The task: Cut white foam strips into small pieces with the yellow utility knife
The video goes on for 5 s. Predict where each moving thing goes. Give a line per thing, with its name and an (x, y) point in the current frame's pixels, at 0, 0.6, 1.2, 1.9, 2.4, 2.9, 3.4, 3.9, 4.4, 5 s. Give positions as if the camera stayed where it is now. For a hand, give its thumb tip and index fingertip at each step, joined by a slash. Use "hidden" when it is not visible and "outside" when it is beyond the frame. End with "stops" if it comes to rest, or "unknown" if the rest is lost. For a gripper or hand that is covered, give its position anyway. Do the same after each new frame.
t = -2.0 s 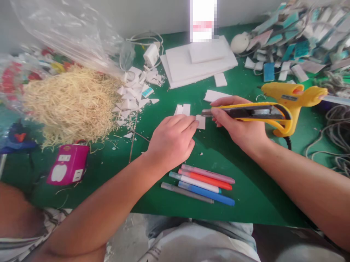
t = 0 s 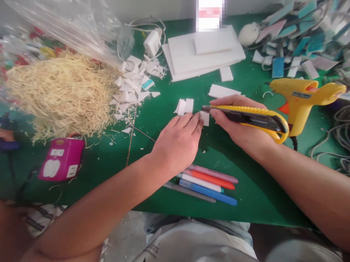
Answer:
yellow utility knife: (249, 118) (245, 124) (247, 125) (250, 126) (257, 126) (253, 123) (252, 127) (254, 130) (254, 128) (255, 131)
right hand: (211, 111)/(210, 108) (210, 114)/(211, 111) (210, 115)/(211, 112) (214, 115)/(214, 115) (216, 116)/(217, 115) (213, 114)/(215, 111) (214, 117)/(214, 115) (213, 118)/(213, 119) (217, 117)/(217, 118) (216, 119)/(217, 120)

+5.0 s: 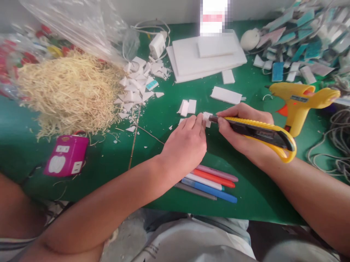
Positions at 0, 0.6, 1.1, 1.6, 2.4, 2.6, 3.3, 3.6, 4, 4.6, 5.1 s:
yellow utility knife: (256, 132) (255, 136) (267, 134) (254, 122) (249, 124) (247, 124) (249, 126) (250, 128) (253, 129) (251, 132) (257, 127)
right hand: (218, 120)/(219, 120) (219, 124)/(219, 126) (226, 120)/(225, 121) (216, 112)/(217, 111) (215, 115)/(214, 113) (214, 115)/(214, 114) (216, 116)/(215, 116) (216, 118)/(216, 118) (217, 119)/(218, 120) (219, 120)/(219, 123) (218, 115)/(221, 116)

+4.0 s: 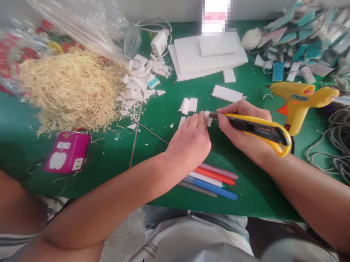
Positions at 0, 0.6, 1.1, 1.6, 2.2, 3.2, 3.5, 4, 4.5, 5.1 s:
yellow utility knife: (253, 127) (252, 130) (257, 125) (252, 121) (248, 122) (255, 122) (255, 120) (251, 119) (255, 124) (256, 124)
right hand: (218, 117)/(219, 118) (220, 118)/(221, 121) (219, 113)/(222, 114) (217, 112)/(219, 110) (215, 113)/(216, 111) (219, 114)/(220, 115) (218, 110)/(219, 109) (215, 111)/(218, 109) (217, 114)/(220, 116) (219, 113)/(220, 114)

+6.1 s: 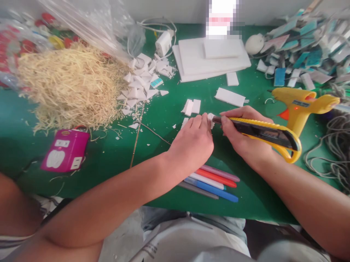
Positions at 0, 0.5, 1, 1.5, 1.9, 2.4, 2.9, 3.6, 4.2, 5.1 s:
yellow utility knife: (259, 132) (259, 131) (258, 134) (266, 135) (277, 127) (274, 119) (284, 115) (281, 113) (280, 113) (271, 112)
white foam piece with angled edges: (211, 120) (211, 120) (211, 120) (210, 120) (209, 118) (209, 121) (219, 138) (218, 138) (218, 138) (217, 146)
narrow white foam piece: (185, 123) (185, 123) (185, 123) (185, 123) (185, 123) (185, 123) (185, 123) (186, 124) (192, 105) (192, 105)
small white foam rectangle: (196, 106) (196, 106) (196, 106) (196, 106) (196, 106) (196, 106) (196, 106) (196, 106) (201, 98) (202, 98)
small tapered white foam piece: (188, 107) (188, 107) (188, 107) (188, 107) (188, 107) (188, 107) (188, 107) (188, 107) (195, 95) (194, 95)
left hand: (202, 136)/(209, 118) (203, 135)/(209, 118) (202, 135)/(208, 119) (201, 135)/(209, 119) (209, 130)/(207, 124) (207, 125)/(216, 107) (218, 138)/(226, 131) (181, 129)/(175, 130) (214, 127)/(205, 122) (214, 149)/(211, 148)
right hand: (222, 119)/(222, 121) (222, 119)/(223, 120) (221, 121)/(222, 125) (223, 124)/(225, 127) (233, 111)/(236, 113) (238, 103)/(239, 102) (253, 94)/(245, 96) (254, 91)/(239, 96) (254, 90)/(239, 95) (234, 100)/(235, 95)

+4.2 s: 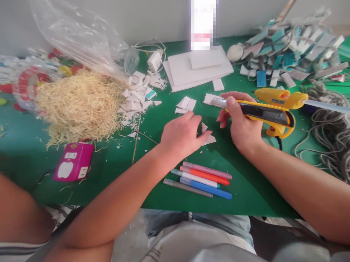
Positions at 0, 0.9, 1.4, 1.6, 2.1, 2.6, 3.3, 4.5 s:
white foam piece with angled edges: (209, 139) (209, 147) (202, 127) (215, 129) (174, 125) (193, 132) (156, 118) (191, 133)
left hand: (205, 130)/(197, 125) (207, 149)/(204, 149) (201, 129)/(198, 125) (216, 131)/(213, 130) (175, 127)/(171, 124) (192, 134)/(190, 129) (158, 119)/(155, 116) (189, 126)/(191, 120)
right hand: (228, 95)/(221, 100) (216, 104)/(218, 99) (222, 100)/(222, 98) (228, 99)/(228, 96) (221, 102)/(222, 98) (224, 101)/(224, 98) (224, 100)/(223, 98) (221, 101)/(220, 99)

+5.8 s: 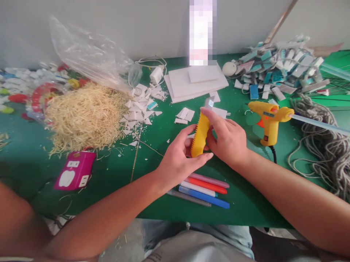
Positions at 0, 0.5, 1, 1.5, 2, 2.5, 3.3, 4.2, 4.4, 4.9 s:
yellow utility knife: (201, 131) (173, 116) (138, 93) (103, 90) (69, 90) (95, 92) (141, 100) (150, 105) (151, 111) (138, 126)
white foam piece with angled edges: (192, 140) (190, 141) (191, 140) (191, 138) (193, 133) (202, 119) stops
long white foam strip: (217, 112) (217, 112) (217, 112) (217, 112) (217, 112) (212, 114) (194, 137) (196, 134) stops
left hand: (215, 156)/(200, 127) (172, 116)/(172, 123) (130, 106)/(143, 119) (100, 106)/(117, 104) (73, 104)/(87, 99) (98, 111)/(110, 108) (138, 110)/(145, 108) (153, 119)/(141, 105) (149, 118)/(141, 109) (127, 116)/(136, 114)
right hand: (211, 127)/(196, 110) (205, 141)/(189, 130) (190, 145)/(186, 132) (194, 141)/(184, 132) (199, 135)/(187, 127) (215, 119)/(211, 107) (199, 140)/(190, 131) (202, 136)/(192, 132) (204, 132)/(197, 126) (199, 139)/(193, 134)

